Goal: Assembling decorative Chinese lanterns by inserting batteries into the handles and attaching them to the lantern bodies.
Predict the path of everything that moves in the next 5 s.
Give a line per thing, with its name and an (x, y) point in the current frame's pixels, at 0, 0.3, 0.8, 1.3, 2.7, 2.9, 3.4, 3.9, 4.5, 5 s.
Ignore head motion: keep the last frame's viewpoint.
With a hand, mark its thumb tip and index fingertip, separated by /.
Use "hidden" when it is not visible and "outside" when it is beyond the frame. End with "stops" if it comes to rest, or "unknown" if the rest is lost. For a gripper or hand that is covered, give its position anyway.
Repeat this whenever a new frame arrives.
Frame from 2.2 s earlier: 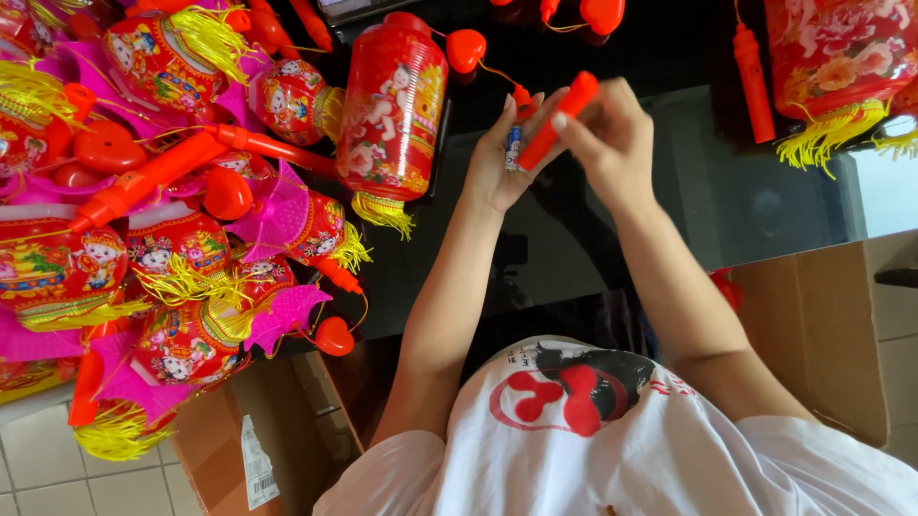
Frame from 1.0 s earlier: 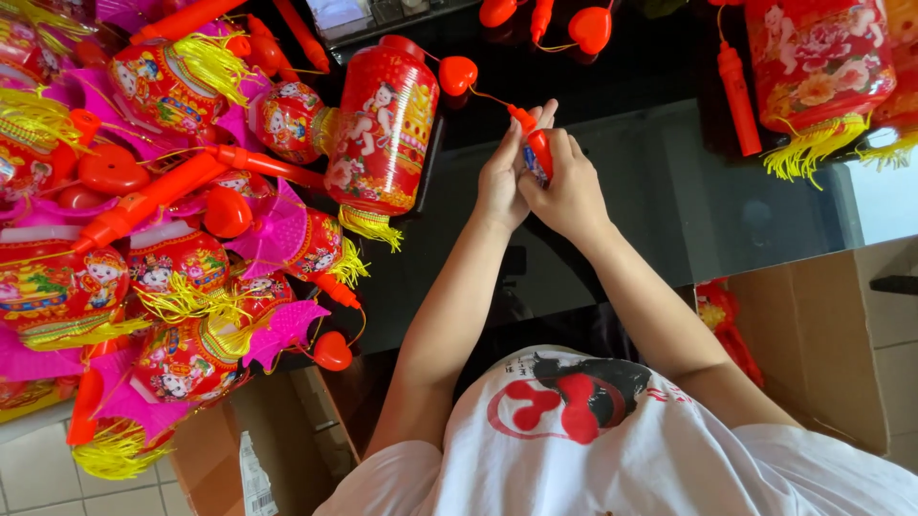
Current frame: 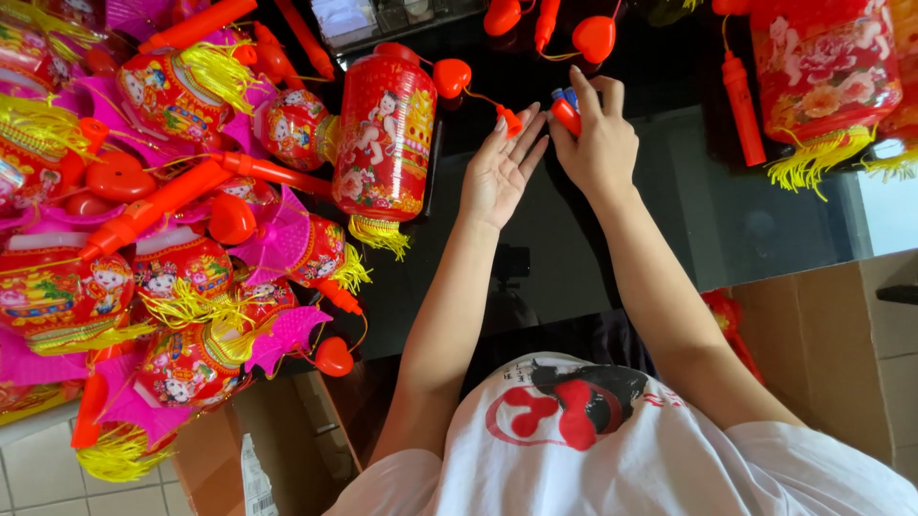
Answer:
red plastic lantern handle: (569, 120) (587, 165) (533, 168) (534, 165) (537, 158) (536, 158) (530, 148) stops
left hand: (503, 122)/(530, 114) (500, 120)/(529, 109) (497, 118)/(524, 110) stops
right hand: (554, 116)/(577, 70) (570, 177)/(587, 116) (532, 175)/(524, 173) (531, 184)/(522, 165) (538, 175)/(545, 153) (532, 179)/(551, 153) (529, 167)/(554, 146) (532, 161)/(550, 150) (536, 160)/(549, 150) (537, 159)/(552, 142)

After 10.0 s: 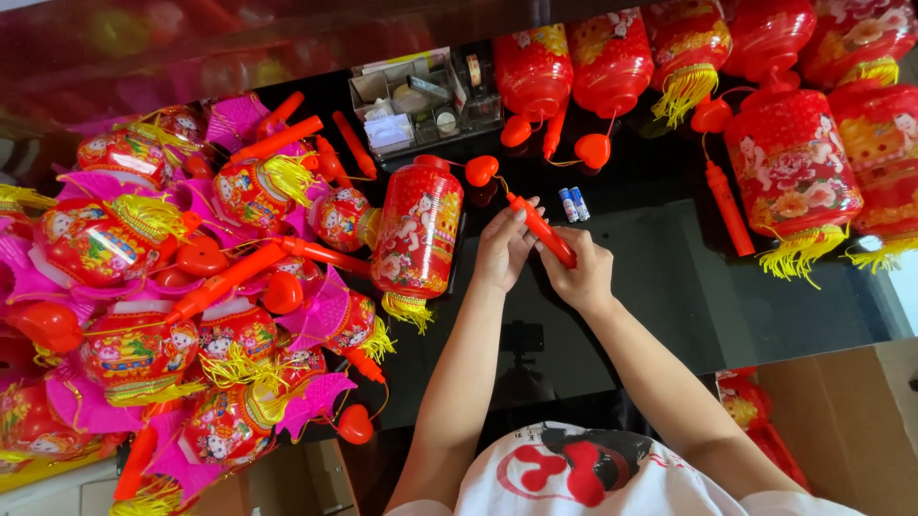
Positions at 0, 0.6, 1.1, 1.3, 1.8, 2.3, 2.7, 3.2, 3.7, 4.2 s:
red cylindrical lantern with yellow tassel: (417, 231) (417, 231) (417, 231) (417, 231) (429, 233) (481, 225) (487, 226) (510, 235) (523, 233) (535, 223)
red plastic lantern handle: (544, 232) (544, 233) (545, 231) (548, 225) (562, 227) (563, 224) (555, 239) (559, 241) (574, 233) (585, 233)
left hand: (523, 213)/(525, 211) (526, 216)/(525, 216) (528, 214)/(533, 207) (539, 220)/(542, 211) (447, 286)/(404, 218) (480, 270)/(453, 220) (453, 256)/(474, 241) (481, 264)/(494, 237) (520, 332)/(516, 242) (532, 337)/(533, 256)
right hand: (542, 242)/(555, 229) (541, 247)/(555, 234) (543, 246)/(554, 231) (548, 243)/(562, 226) (569, 246)/(572, 228) (564, 245)/(563, 227) (563, 238)/(543, 226) (551, 259)/(533, 225) (571, 252)/(545, 220) (574, 256)/(558, 207)

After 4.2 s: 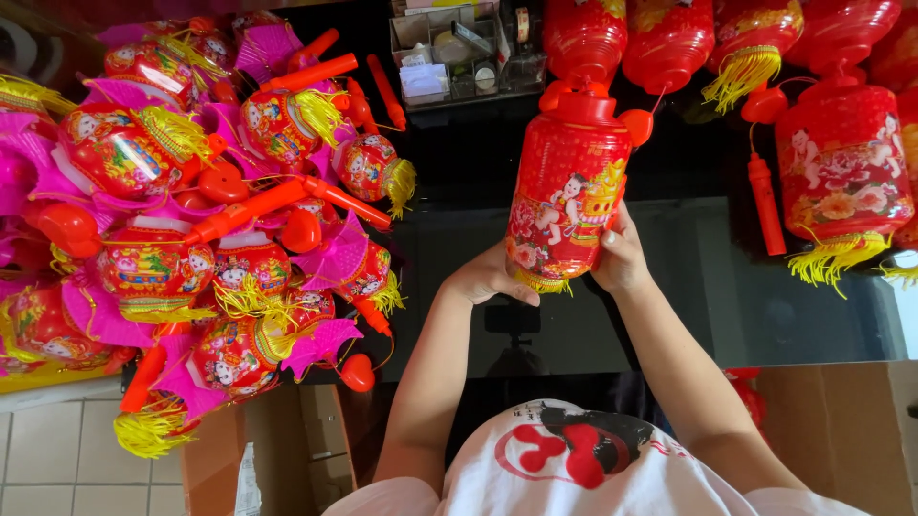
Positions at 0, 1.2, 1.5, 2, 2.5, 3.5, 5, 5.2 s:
red cylindrical lantern with yellow tassel: (568, 191) (583, 181) (585, 183) (584, 183) (589, 180) stops
left hand: (546, 308)/(558, 227) (545, 292)/(563, 287) (542, 301)/(563, 243) (541, 279)/(554, 253) (534, 276)/(554, 274) (540, 279)/(558, 280) (538, 273)/(554, 268) (541, 267)/(553, 263)
right hand: (602, 230)/(592, 180) (620, 228)/(601, 181) (620, 228)/(601, 181) (616, 227)/(601, 178) (620, 226)/(604, 177) (621, 228)/(604, 180) (620, 227)/(606, 175) (619, 226)/(610, 174)

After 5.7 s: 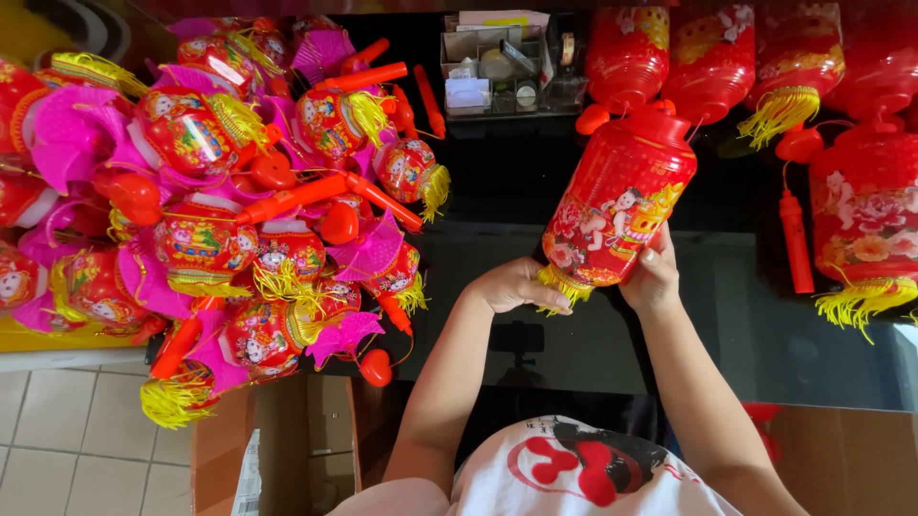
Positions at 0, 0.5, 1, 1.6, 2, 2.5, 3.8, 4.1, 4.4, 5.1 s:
red cylindrical lantern with yellow tassel: (620, 198) (644, 176) (650, 186) (625, 194) (601, 193) (510, 199) (521, 237) (509, 224) (501, 218) (502, 216)
red plastic lantern handle: hidden hidden hidden hidden (665, 230) (633, 228) (664, 261) (634, 250) (643, 241) (637, 240)
left hand: (562, 302)/(571, 292) (560, 326)/(568, 312) (573, 288)/(579, 273) (577, 310)/(574, 284) (488, 267)/(468, 218) (507, 247)/(484, 190) (523, 327)/(524, 254) (482, 283)/(503, 232) (452, 250)/(487, 229) (453, 249)/(492, 226)
right hand: (641, 249)/(642, 196) (660, 236)/(670, 184) (704, 251)/(709, 151) (669, 252)/(683, 161) (630, 274)/(641, 185) (660, 215)/(612, 192) (652, 278)/(653, 248) (650, 244)/(623, 223) (662, 232)/(631, 213) (653, 229)/(622, 209)

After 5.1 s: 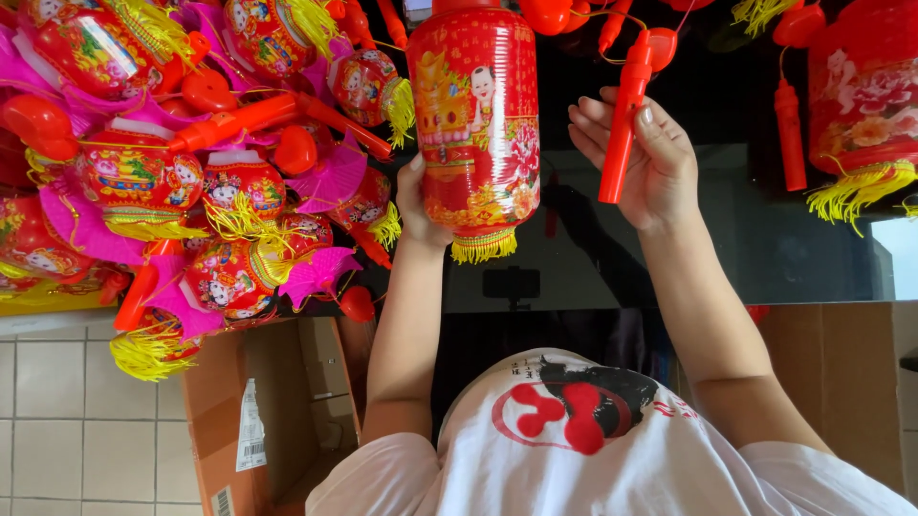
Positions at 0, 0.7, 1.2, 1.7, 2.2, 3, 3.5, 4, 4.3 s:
red cylindrical lantern with yellow tassel: (475, 122) (471, 120) (524, 176) (521, 169) (484, 156) (446, 149) stops
red plastic lantern handle: (624, 126) (620, 128) (601, 158) (633, 171) (587, 169) (600, 172) (589, 173) (580, 168) (582, 161)
left hand: (421, 157)/(462, 129) (421, 156)/(457, 122) (516, 212)/(479, 129) (525, 259)/(507, 168) (473, 159)/(423, 142) (590, 132)/(601, 113) (586, 141)/(598, 130) (561, 129)/(574, 117) (559, 131)/(567, 120)
right hand: (641, 109)/(606, 93) (634, 113)/(603, 96) (619, 213)/(612, 196) (622, 190)/(623, 144) (589, 154)/(572, 141) (608, 155)/(585, 181) (594, 155)/(577, 182) (592, 170)/(572, 184) (580, 177)/(591, 157)

